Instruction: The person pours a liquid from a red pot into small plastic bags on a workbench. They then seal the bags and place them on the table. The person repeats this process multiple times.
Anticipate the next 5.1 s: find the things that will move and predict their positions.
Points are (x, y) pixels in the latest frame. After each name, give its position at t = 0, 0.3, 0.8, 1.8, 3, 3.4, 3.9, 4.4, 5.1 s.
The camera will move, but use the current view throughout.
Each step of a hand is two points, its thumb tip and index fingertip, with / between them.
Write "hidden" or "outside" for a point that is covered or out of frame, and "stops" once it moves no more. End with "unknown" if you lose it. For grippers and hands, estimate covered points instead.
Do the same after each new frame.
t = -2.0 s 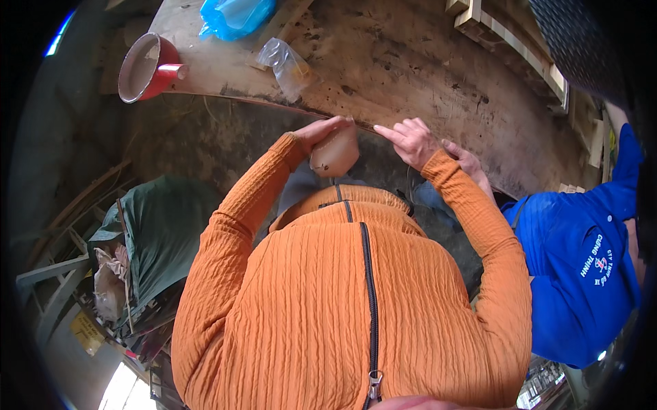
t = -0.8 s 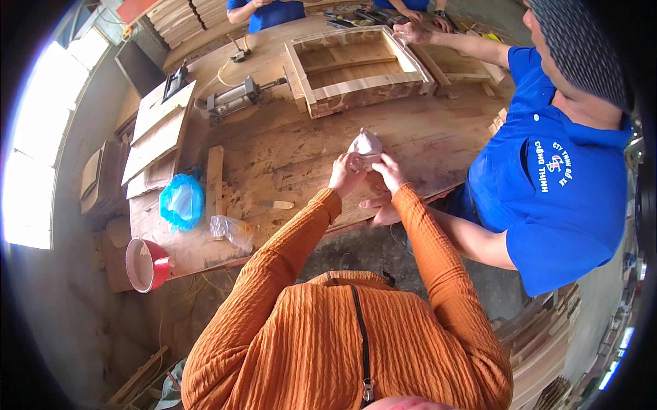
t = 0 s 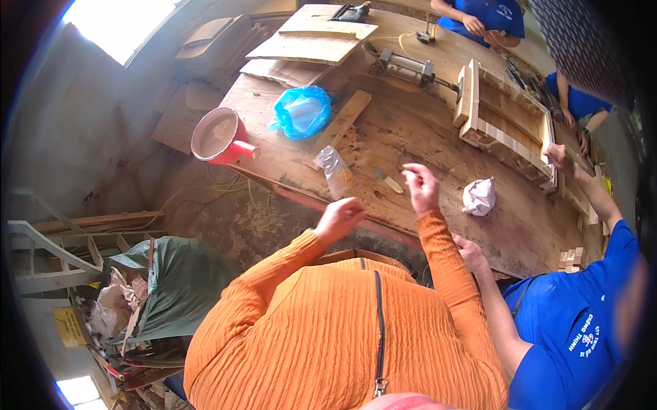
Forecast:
small clear plastic bag: hidden hidden hidden (280, 138) (360, 260) (328, 291) (330, 283) (345, 245) (340, 249)
left hand: (366, 214)/(362, 211) (289, 219)/(287, 219) (247, 203)/(245, 201) (257, 152)/(274, 166) (342, 234)/(343, 225) (357, 288)/(363, 274) (346, 266)/(353, 259) (345, 243)/(341, 244) (341, 259)/(343, 254)
right hand: (409, 172)/(406, 167) (320, 108)/(321, 106) (319, 90)/(323, 93) (295, 110)/(295, 112) (390, 283)/(388, 283) (343, 284)/(358, 283) (344, 283)/(350, 280) (359, 272)/(361, 272) (360, 267)/(368, 263)

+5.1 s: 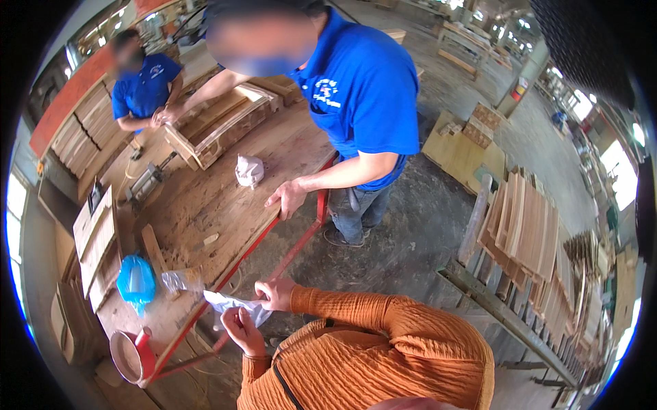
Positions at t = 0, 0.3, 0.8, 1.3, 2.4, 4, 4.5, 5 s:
small clear plastic bag: (236, 310) (243, 305) (247, 316) (250, 311) (220, 305) (166, 406) (159, 399) (156, 391)
red pot with handle: (132, 356) (132, 356) (132, 356) (132, 356) (132, 356) (132, 356) (127, 354) (125, 371)
left hand: (241, 310)/(238, 307) (247, 309)/(244, 309) (226, 309)/(240, 307) (226, 304)/(238, 300) (235, 301)/(241, 296) outside/(157, 407) (155, 406)/(153, 402) (154, 399)/(151, 396)
right hand: (263, 300)/(263, 293) (254, 296)/(255, 291) (253, 293)/(250, 302) (251, 300)/(247, 307) (233, 291)/(219, 299) (138, 327)/(137, 319) (147, 341)/(153, 343) (148, 358)/(152, 358)

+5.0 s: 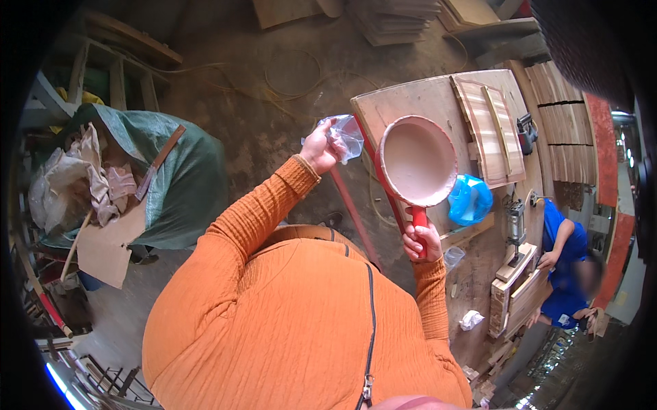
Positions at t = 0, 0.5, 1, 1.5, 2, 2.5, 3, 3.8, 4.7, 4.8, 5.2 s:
small clear plastic bag: (345, 138) (358, 141) (359, 145) (361, 146) (365, 150) (366, 155) stops
red pot with handle: (417, 162) (435, 156) (433, 154) (434, 152) (434, 150) (437, 156) (440, 158) (444, 156) (449, 152) stops
left hand: (330, 119)/(338, 121) (344, 123)/(356, 123) (345, 126)/(358, 127) (347, 127)/(360, 128) (352, 130)/(365, 130) (355, 133)/(369, 134) (358, 135)/(372, 136) (362, 133)/(378, 136) (369, 133)/(382, 135) stops
right hand: (420, 227)/(412, 219) (428, 230)/(424, 206) (426, 229)/(424, 203) unknown

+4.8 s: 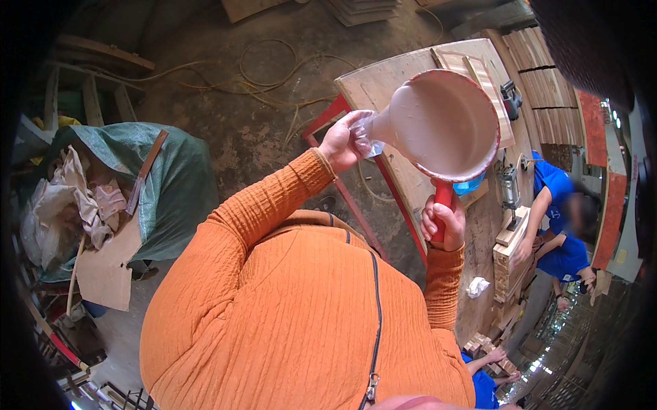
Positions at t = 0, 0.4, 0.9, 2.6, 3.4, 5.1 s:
red pot with handle: (446, 125) (446, 125) (448, 126) (453, 133) (456, 130) (459, 127)

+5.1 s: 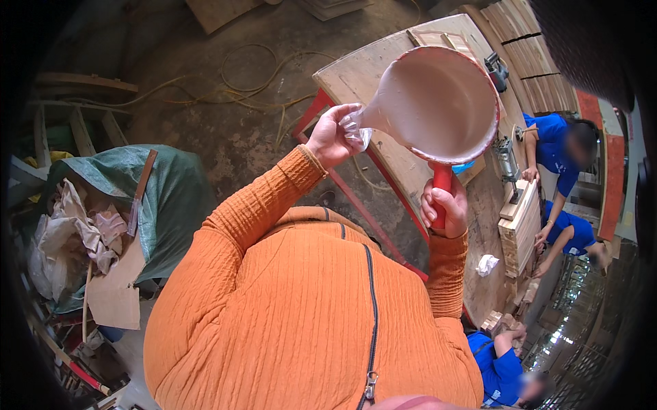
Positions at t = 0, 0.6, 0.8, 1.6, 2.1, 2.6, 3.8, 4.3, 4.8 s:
small clear plastic bag: (355, 130) (355, 130) (355, 130) (358, 128) (359, 127) (362, 122) (367, 133) (361, 149) (333, 120)
red pot with handle: (439, 105) (441, 105) (441, 105) (441, 103) (433, 109) (431, 110) (424, 106) (415, 103) (401, 130)
left hand: (350, 106)/(363, 109) (349, 107)/(363, 108) (349, 107)/(363, 108) (353, 104)/(366, 106) (356, 102)/(368, 105) (359, 98)/(370, 99) (367, 105)/(384, 109) (357, 119)/(375, 127) (329, 94)/(345, 101)
right hand: (438, 189)/(432, 162) (439, 191)/(432, 164) (439, 190)/(433, 164) (440, 187)/(433, 161) (433, 187)/(423, 163) (432, 187)/(420, 164) (414, 172)/(406, 151) (421, 168)/(404, 150) (420, 203)/(400, 183)

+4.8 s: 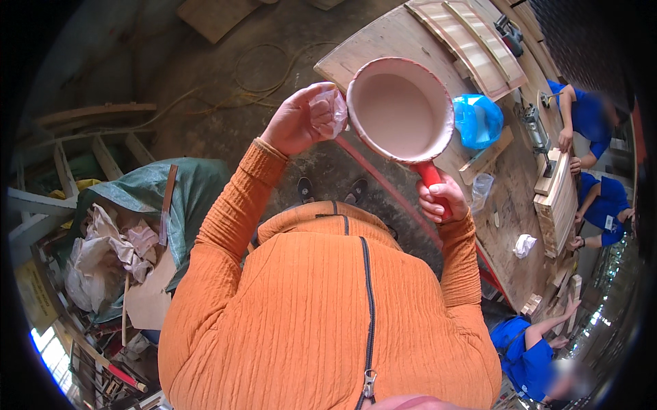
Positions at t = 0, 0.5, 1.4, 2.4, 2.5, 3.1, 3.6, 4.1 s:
small clear plastic bag: (330, 112) (330, 118) (345, 162) (476, 240) (492, 240) (512, 227) (508, 218) (510, 221)
red pot with handle: (400, 111) (395, 110) (402, 77) (413, 82) stops
left hand: (320, 86)/(337, 90) (329, 90)/(345, 92) (347, 136)/(361, 143) (490, 223)/(489, 232) (506, 225)/(505, 234) (522, 209)/(522, 210) (523, 206)/(521, 205) (525, 206)/(526, 205)
right hand: (435, 187)/(413, 166) (423, 186)/(409, 165) (407, 128)/(403, 129) (496, 232)/(484, 235) (512, 235)/(503, 235) (536, 226)/(530, 225) (511, 223)/(508, 224) (521, 227)/(525, 226)

